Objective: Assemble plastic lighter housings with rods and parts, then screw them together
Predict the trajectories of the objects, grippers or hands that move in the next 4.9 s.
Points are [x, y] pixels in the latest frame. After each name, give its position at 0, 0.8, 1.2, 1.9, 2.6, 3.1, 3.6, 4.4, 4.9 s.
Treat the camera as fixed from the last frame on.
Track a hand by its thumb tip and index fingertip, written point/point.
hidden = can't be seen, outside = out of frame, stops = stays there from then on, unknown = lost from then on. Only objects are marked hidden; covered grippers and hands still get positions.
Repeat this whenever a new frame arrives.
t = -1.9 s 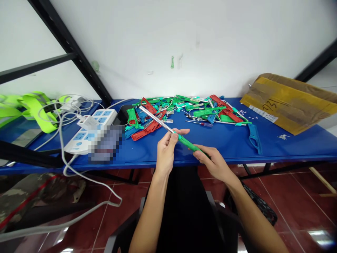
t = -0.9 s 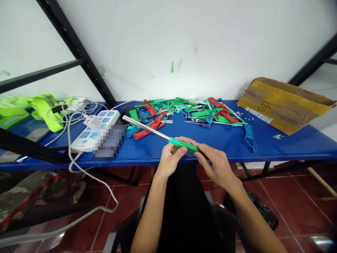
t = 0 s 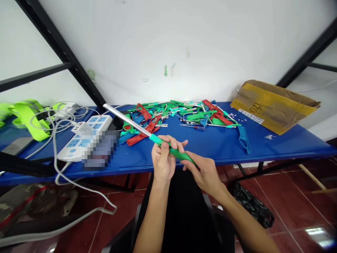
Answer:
green lighter with metal nozzle: [157, 140] [168, 129] [173, 131] [171, 131] [171, 127] [166, 125] [166, 123] [168, 124] [167, 129]
left hand: [167, 141]/[168, 142] [171, 132]/[170, 133] [174, 131]/[173, 129] [175, 133]/[179, 132] [170, 130]/[177, 131] [168, 128]/[172, 131] [169, 129]/[172, 132] [167, 130]/[174, 129] [169, 132]/[171, 133]
right hand: [184, 160]/[179, 160] [266, 140]/[270, 139] [266, 136]/[271, 137] [269, 134]/[270, 133] [243, 128]/[243, 129] [173, 153]/[171, 155] [174, 153]/[172, 155] [172, 153]/[176, 134] [197, 133]/[195, 132]

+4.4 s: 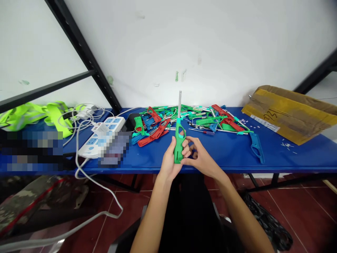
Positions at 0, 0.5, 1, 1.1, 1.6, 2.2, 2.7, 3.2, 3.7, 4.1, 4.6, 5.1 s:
green lighter with metal nozzle: [179, 129] [177, 133] [177, 130] [177, 130] [179, 130] [179, 130] [180, 130] [173, 130] [172, 129] [172, 129] [171, 129] [174, 128]
small screwdriver with red and purple handle: [204, 132] [206, 137] [206, 150] [204, 151] [206, 151] [207, 151] [206, 152] [197, 154] stops
left hand: [177, 134]/[184, 133] [179, 136]/[181, 137] [181, 133]/[182, 137] [181, 133]/[182, 137] [181, 133]/[183, 137] [183, 133]/[184, 137] [183, 134]/[185, 138] [175, 134]/[178, 141] [175, 134]/[179, 140] [174, 134]/[179, 140] [173, 133]/[177, 137] [176, 134]/[179, 138]
right hand: [181, 157]/[185, 138] [206, 138]/[204, 137] [207, 150]/[203, 149] [206, 150]/[202, 150] [205, 150]/[202, 150] [205, 149]/[202, 150] [206, 150]/[205, 151] [200, 154]/[199, 157] [198, 154]/[196, 155] [195, 158]/[195, 154] stops

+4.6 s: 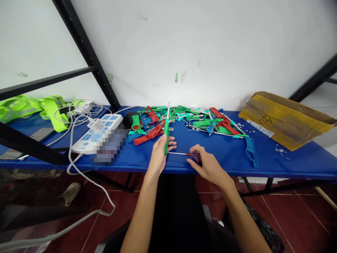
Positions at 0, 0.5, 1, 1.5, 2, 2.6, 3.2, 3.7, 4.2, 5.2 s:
green lighter with metal nozzle: [167, 128] [170, 128] [170, 128] [169, 127] [172, 126] [170, 125] [170, 124] [170, 125] [170, 124] [163, 120]
left hand: [169, 132]/[172, 137] [171, 133]/[175, 138] [171, 132]/[175, 138] [171, 132]/[175, 138] [172, 133]/[175, 137] [171, 133]/[174, 135] [170, 133]/[173, 135] [169, 133]/[175, 136] [169, 134]/[175, 137] [162, 136]/[166, 131]
right hand: [188, 158]/[187, 152] [189, 157]/[189, 154] [187, 160]/[188, 155] [187, 159]/[188, 155] [186, 158]/[190, 159] [186, 160]/[188, 158] [186, 159]/[188, 153] [191, 157]/[190, 156] [189, 159]/[190, 157] [184, 160]/[183, 158]

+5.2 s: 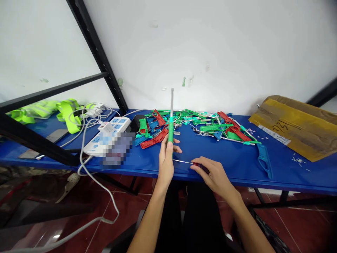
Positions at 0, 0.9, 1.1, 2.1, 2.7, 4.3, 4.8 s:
green lighter with metal nozzle: [171, 125] [177, 127] [187, 131] [212, 140] [204, 140] hidden hidden
small screwdriver with red and purple handle: [193, 164] [212, 146] [207, 143] hidden hidden [207, 145] [207, 145]
left hand: [170, 141]/[173, 136] [181, 143]/[172, 133] [181, 145]/[177, 135] [165, 136]/[172, 134] [168, 137]/[172, 135] [185, 148]/[191, 145] [195, 150]/[195, 157]
right hand: [191, 167]/[190, 165] [217, 147]/[213, 142] [206, 147]/[207, 137] [198, 146]/[193, 147] [196, 144]/[190, 142] unknown

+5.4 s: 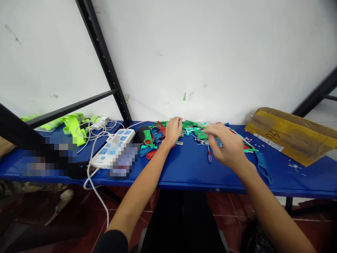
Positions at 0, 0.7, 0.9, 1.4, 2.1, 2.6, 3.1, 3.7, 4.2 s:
green lighter housing half: hidden [199, 128] [197, 112] [180, 151] [185, 155] stops
metal rod with teal collar and wire: hidden hidden hidden hidden [176, 124] [187, 128] [191, 129] [190, 127] [187, 131]
left hand: [180, 120]/[183, 121] [164, 116]/[167, 116] [165, 116]/[167, 116] [175, 132]/[175, 134] [178, 118]/[180, 119] [193, 125]/[191, 128] [193, 131]/[192, 129] [190, 127]/[190, 126] [186, 131]/[186, 131]
right hand: [207, 140]/[199, 134] [189, 125]/[190, 120] [192, 113]/[195, 105] [178, 160]/[175, 153] [186, 132]/[184, 128] [199, 120]/[193, 121] [195, 125]/[196, 123] [197, 124]/[198, 123] [193, 128]/[195, 121]

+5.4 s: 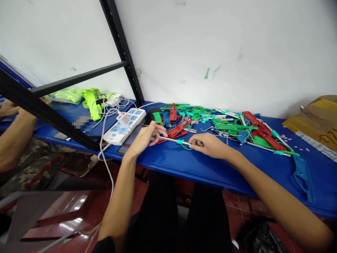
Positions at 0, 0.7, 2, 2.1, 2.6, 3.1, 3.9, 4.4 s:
green lighter housing half: [194, 145] [194, 150] [196, 147] [196, 147] [195, 148] [201, 149] stops
metal rod with teal collar and wire: [174, 141] [175, 143] [177, 146] [177, 146] [177, 147] [177, 146] [172, 150] [171, 149]
left hand: [157, 121]/[166, 131] [179, 145]/[177, 140] [181, 148]/[183, 147] [181, 149]/[183, 147] [182, 147]/[182, 146] [183, 147]/[182, 146] [203, 132]/[198, 134] [193, 156]/[188, 148]
right hand: [189, 146]/[189, 146] [187, 146]/[185, 145] [191, 155]/[187, 140] [191, 154]/[187, 141] [187, 154]/[186, 145] [202, 144]/[198, 142] [202, 142]/[198, 143] [205, 143]/[199, 144]

